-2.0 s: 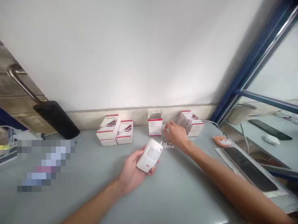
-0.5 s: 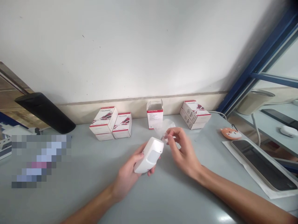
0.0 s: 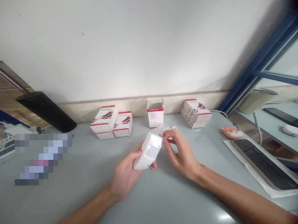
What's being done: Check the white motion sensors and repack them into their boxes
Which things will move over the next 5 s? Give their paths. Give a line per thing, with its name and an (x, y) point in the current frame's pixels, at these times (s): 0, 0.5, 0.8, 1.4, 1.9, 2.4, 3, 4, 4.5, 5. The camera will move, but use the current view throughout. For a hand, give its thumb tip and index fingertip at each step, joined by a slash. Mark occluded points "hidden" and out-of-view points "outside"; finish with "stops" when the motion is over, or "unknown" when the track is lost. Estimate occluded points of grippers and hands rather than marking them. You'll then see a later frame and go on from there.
white motion sensor: (148, 151) (151, 153) (152, 154) (146, 147) (153, 147) (154, 144) (149, 143) (141, 140) (151, 142) (150, 143)
clear plastic bag: (163, 131) (162, 131) (167, 127) (159, 127) (155, 130) (154, 140) (148, 139) (144, 140) (151, 142) (150, 143)
left hand: (142, 150)/(157, 157) (146, 152)/(154, 139) (148, 153)/(154, 140) (139, 140)/(147, 135) (143, 144)/(146, 139) (151, 155)/(151, 141) (148, 145)/(148, 137) (146, 142)/(151, 136) (149, 154)/(140, 126) (148, 149)/(144, 138)
right hand: (166, 143)/(163, 143) (166, 144)/(164, 141) (166, 146)/(160, 140) (162, 148)/(159, 145) (157, 149)/(157, 145) (157, 152)/(157, 144) (159, 156)/(162, 157) (160, 145)/(157, 136) (164, 139)/(168, 143) (169, 137)/(167, 140)

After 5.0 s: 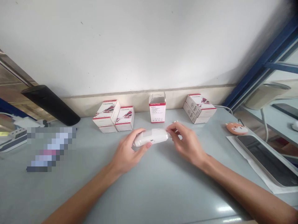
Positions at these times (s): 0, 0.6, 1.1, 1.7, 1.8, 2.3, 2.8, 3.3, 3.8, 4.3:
white motion sensor: (151, 137) (151, 133) (149, 140) (162, 124) (172, 112) (153, 87) (153, 94) (152, 101) (144, 111) (150, 123)
clear plastic bag: (151, 137) (151, 133) (149, 140) (162, 122) (172, 110) (153, 85) (153, 92) (152, 99) (144, 110) (150, 123)
red and white detector box: (157, 110) (157, 110) (157, 110) (157, 110) (157, 110) (156, 115) (154, 117) (154, 116) (146, 120) (150, 130)
left hand: (149, 143)/(146, 132) (135, 136)/(149, 127) (139, 127)/(147, 139) (133, 105)/(146, 113) (146, 100)/(145, 100) (143, 98)/(149, 96) (143, 99)/(147, 94) (141, 100)/(146, 96) (134, 107)/(137, 102) (139, 122)/(143, 114)
right hand: (171, 131)/(168, 135) (165, 131)/(165, 137) (165, 142)/(169, 147) (167, 145)/(168, 117) (171, 131)/(180, 104) (152, 101)/(159, 75) (160, 105)/(156, 81) (156, 106)/(154, 100) (174, 120)/(172, 118) (176, 119)/(173, 116)

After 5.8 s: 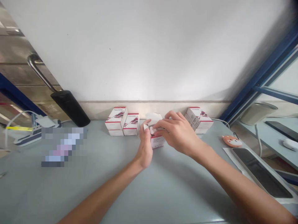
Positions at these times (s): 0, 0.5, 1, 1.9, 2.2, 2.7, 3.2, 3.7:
red and white detector box: hidden hidden hidden (156, 135) (156, 136) (151, 126) (129, 115) (131, 117)
right hand: (156, 129)/(154, 130) (156, 129)/(149, 130) (166, 113)/(162, 105) (160, 126)/(157, 125) (160, 134)/(156, 129) (152, 139)/(159, 117) (124, 127)/(120, 123) (179, 115)/(180, 106)

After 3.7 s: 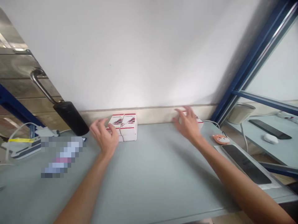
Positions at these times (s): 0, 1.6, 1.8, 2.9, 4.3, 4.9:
red and white detector box: (192, 119) (168, 164) (162, 152) hidden (158, 144) (160, 140)
white motion sensor: hidden hidden hidden hidden (155, 143) (178, 129)
clear plastic bag: hidden hidden hidden hidden (155, 144) (177, 129)
left hand: (112, 125)/(109, 120) (166, 165)/(174, 165) (164, 156)/(166, 154) unknown
right hand: (173, 119)/(174, 111) (170, 139)/(166, 136) (170, 157)/(165, 149) (171, 136)/(170, 136) (174, 135)/(172, 135) (168, 135)/(168, 135)

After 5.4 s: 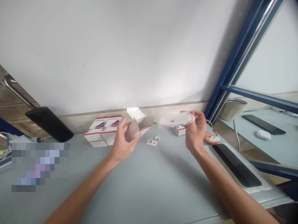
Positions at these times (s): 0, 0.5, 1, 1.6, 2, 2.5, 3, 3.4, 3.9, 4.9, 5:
white motion sensor: (177, 120) (170, 125) (143, 148) (139, 150) (140, 154) (143, 155) (145, 158) (137, 160) (135, 157) (136, 161) (136, 161)
clear plastic bag: (178, 119) (170, 125) (146, 145) (164, 126) (157, 128) stops
left hand: (140, 135)/(129, 117) (138, 128)/(127, 116) (135, 146)/(148, 147) (132, 144)/(146, 144) (135, 149)/(147, 148) (137, 149)/(149, 164) (139, 151)/(148, 163) (132, 153)/(142, 163) (131, 150)/(141, 157) (131, 154)/(143, 157) (131, 155)/(143, 156)
right hand: (189, 113)/(188, 115) (177, 121)/(176, 122) (153, 136)/(152, 137) (168, 124)/(173, 123) (156, 132)/(154, 133) (162, 126)/(159, 133) (192, 109)/(190, 113) (190, 109)/(189, 116) (178, 116)/(180, 114) (182, 114)/(185, 121) (182, 114)/(185, 120)

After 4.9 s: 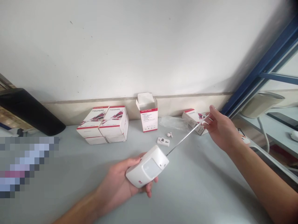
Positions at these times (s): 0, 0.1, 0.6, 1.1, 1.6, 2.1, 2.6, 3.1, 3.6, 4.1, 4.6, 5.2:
white motion sensor: (148, 167) (148, 167) (148, 167) (147, 167) (146, 167) (145, 166) (141, 161) (140, 156) (140, 157) (139, 160) (143, 163) (143, 162)
clear plastic bag: (171, 123) (171, 123) (171, 123) (171, 123) (171, 123) (171, 123) (171, 123) (171, 123) (173, 128) (168, 137) (160, 142) (156, 134)
left hand: (141, 158)/(157, 161) (141, 159)/(157, 161) (140, 160)/(157, 159) (140, 161)/(157, 160) (140, 160)/(156, 158) (139, 158)/(155, 158) (135, 152)/(149, 155) (135, 149)/(147, 152) (135, 150)/(148, 147) (132, 152)/(149, 156) (137, 155)/(154, 160) (136, 158)/(151, 149)
right hand: (209, 106)/(211, 116) (210, 106)/(210, 115) (209, 110)/(211, 111) (212, 106)/(215, 112) (208, 110)/(208, 108) (203, 111)/(203, 110) (166, 147)/(159, 140) (176, 132)/(173, 119) (183, 124)/(179, 122) (179, 131)/(172, 129) (175, 139)/(165, 134) (165, 148)/(160, 147)

